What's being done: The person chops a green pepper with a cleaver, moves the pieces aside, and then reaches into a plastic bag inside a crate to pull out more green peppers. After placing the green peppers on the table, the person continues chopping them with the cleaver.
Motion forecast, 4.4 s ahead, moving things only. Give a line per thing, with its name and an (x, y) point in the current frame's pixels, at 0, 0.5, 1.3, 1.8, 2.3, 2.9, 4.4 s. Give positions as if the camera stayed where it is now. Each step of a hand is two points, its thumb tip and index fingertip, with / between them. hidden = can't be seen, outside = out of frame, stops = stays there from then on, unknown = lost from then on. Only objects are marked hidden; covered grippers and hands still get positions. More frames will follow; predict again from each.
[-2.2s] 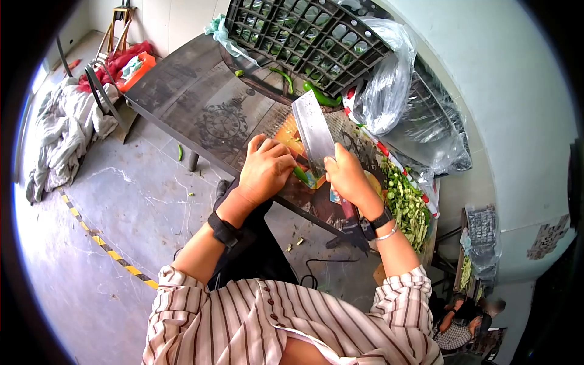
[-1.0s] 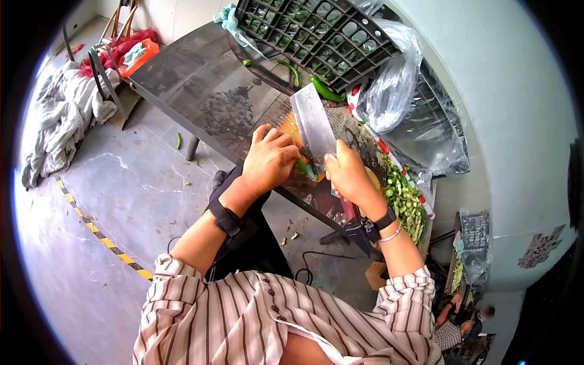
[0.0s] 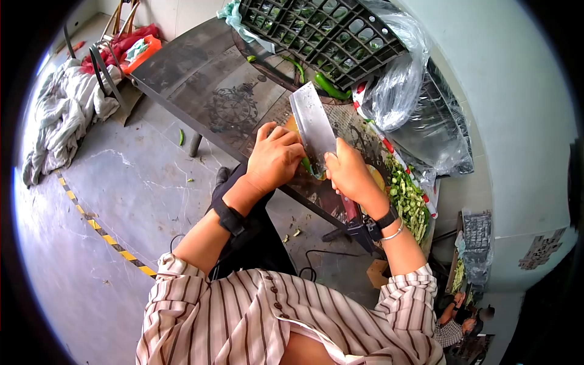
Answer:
cleaver with red handle: (318, 131) (307, 124) (307, 125) (312, 132) (307, 118) (351, 191) (318, 148)
left hand: (299, 153)/(300, 154) (298, 154)/(299, 154) (298, 154)/(299, 154) (296, 155)/(298, 154) (299, 155)/(299, 154) (299, 155)/(309, 143) (298, 153)/(300, 152)
right hand: (324, 152)/(333, 156) (314, 142)/(323, 144) (313, 144)/(322, 151) (322, 151)/(331, 157) (314, 137)/(321, 139) (353, 204)/(349, 201) (328, 168)/(335, 174)

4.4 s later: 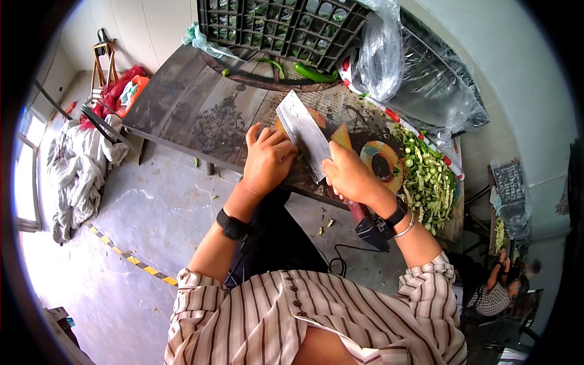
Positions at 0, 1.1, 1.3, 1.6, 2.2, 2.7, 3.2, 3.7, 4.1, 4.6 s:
cleaver with red handle: (308, 141) (353, 175) (334, 174) (334, 174) (442, 69) (305, 148) (406, 191) (403, 224) (395, 233) (381, 163)
sliced green pepper: hidden (315, 154) (317, 151) (325, 149) (446, 30) hidden hidden hidden hidden hidden
left hand: (291, 150)/(294, 149) (302, 156)/(305, 138) (310, 153)/(311, 139) (317, 151)/(320, 134) (270, 126)/(273, 111) (265, 126)/(266, 112) (267, 125)/(270, 112) (270, 126)/(272, 116) (268, 125)/(270, 115) (268, 125)/(274, 104)
right hand: (323, 158)/(333, 162) (355, 187)/(351, 184) (334, 187)/(331, 183) (336, 187)/(335, 187) (445, 75)/(432, 86) (308, 164)/(303, 156) (403, 202)/(401, 196) (398, 238)/(394, 236) (392, 244)/(390, 243) (387, 183)/(382, 178)

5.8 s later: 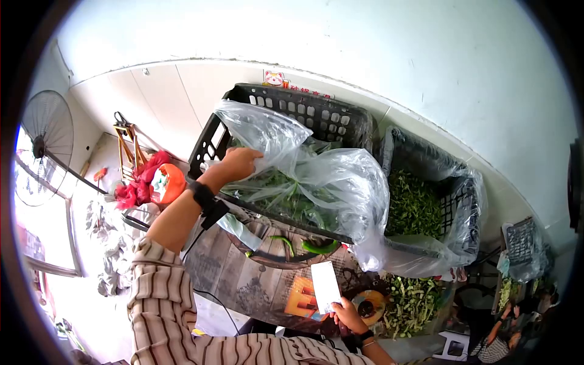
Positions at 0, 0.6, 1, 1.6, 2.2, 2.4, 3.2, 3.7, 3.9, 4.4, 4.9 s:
clear plastic bag of peppers: (301, 178) (282, 175) (277, 178) (269, 169) (270, 180) (272, 181) (282, 192) (301, 201) (282, 189) (294, 197) (294, 197)
left hand: (254, 170)/(258, 150) (198, 187)/(201, 175) (173, 183)/(180, 176) (174, 191)/(178, 186) (154, 171)/(163, 159) (179, 158)/(177, 133) (198, 165)/(203, 152) (215, 196)/(191, 148) (213, 195)/(191, 148) (214, 197)/(193, 152) (213, 198)/(195, 154)
right hand: (332, 302)/(331, 302) (334, 298)/(342, 298) (332, 301)/(341, 290) (273, 230)/(275, 200) (180, 190)/(173, 168) (180, 192)/(176, 176) (248, 216)/(245, 212) (259, 268)/(257, 258) (225, 212)/(236, 217) (237, 171)/(234, 158) (250, 173)/(244, 152)

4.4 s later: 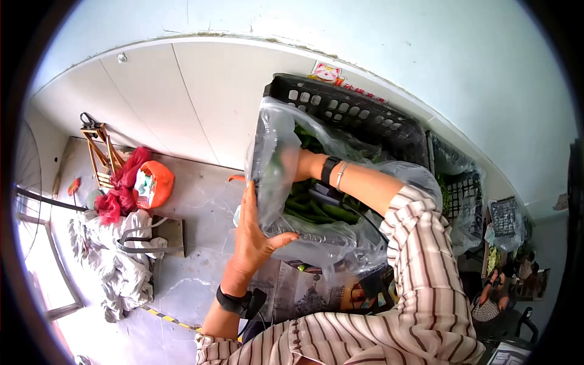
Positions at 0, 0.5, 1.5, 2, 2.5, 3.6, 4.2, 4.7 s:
bunch of green peppers: hidden hidden (311, 153) (314, 163) (391, 200) (335, 279) stops
right hand: (279, 181)/(268, 164) (290, 180)/(277, 154) (317, 170)/(288, 158) (330, 180)/(307, 156) (404, 235)/(395, 186) (366, 298)/(353, 293) (360, 196)/(365, 186) (359, 187)/(349, 179)

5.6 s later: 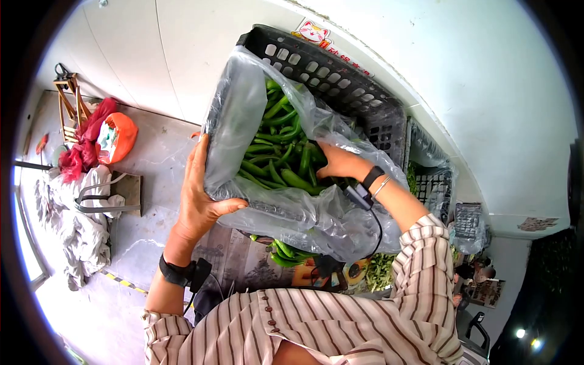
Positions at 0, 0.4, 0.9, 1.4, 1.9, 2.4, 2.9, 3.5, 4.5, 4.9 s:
bunch of green peppers: hidden hidden (310, 158) (316, 154) (357, 155) (367, 177) (357, 265) (255, 243) (251, 257) (251, 257)
left hand: (251, 208)/(204, 134) (252, 209)/(202, 132) (251, 210)/(203, 134) (252, 208)/(205, 133) (251, 208)/(205, 133) (250, 208)/(206, 134) (251, 204)/(206, 131) (253, 196)/(210, 129) (253, 205)/(207, 130) (250, 208)/(204, 133)
right hand: (319, 173)/(312, 137) (310, 170)/(306, 138) (315, 172)/(305, 135) (320, 168)/(308, 142) (355, 157)/(348, 134) (364, 181)/(354, 143) (357, 287)/(354, 241) (274, 253)/(252, 237) (352, 179)/(340, 179) (353, 155)/(353, 134)

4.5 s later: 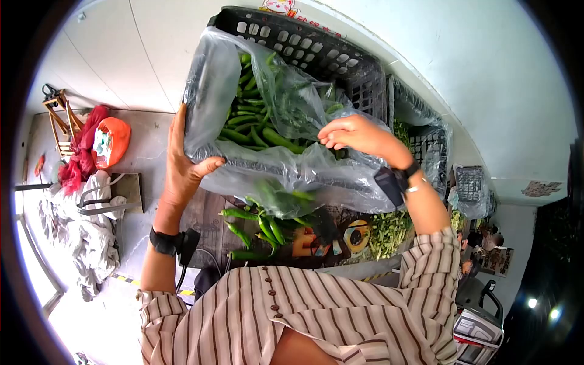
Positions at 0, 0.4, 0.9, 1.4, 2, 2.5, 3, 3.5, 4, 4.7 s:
bunch of green peppers: hidden hidden hidden hidden (318, 144) (329, 149) (351, 147) (388, 236) (321, 247) (291, 210)
left hand: (230, 162)/(184, 102) (227, 166)/(182, 106) (227, 166)/(180, 107) (228, 168)/(181, 110) (227, 167)/(181, 110) (227, 166)/(183, 107) (226, 160)/(183, 102) (221, 151)/(175, 107) (186, 201)/(159, 183) (260, 262)/(242, 235)
right hand: (332, 133)/(320, 135) (336, 116)/(334, 96) (338, 143)/(316, 130) (334, 143)/(318, 132) (335, 146)/(322, 141) (343, 147)/(333, 140) (376, 153)/(378, 143) (396, 245)/(414, 230) (332, 249)/(331, 233) (292, 215)/(301, 187)

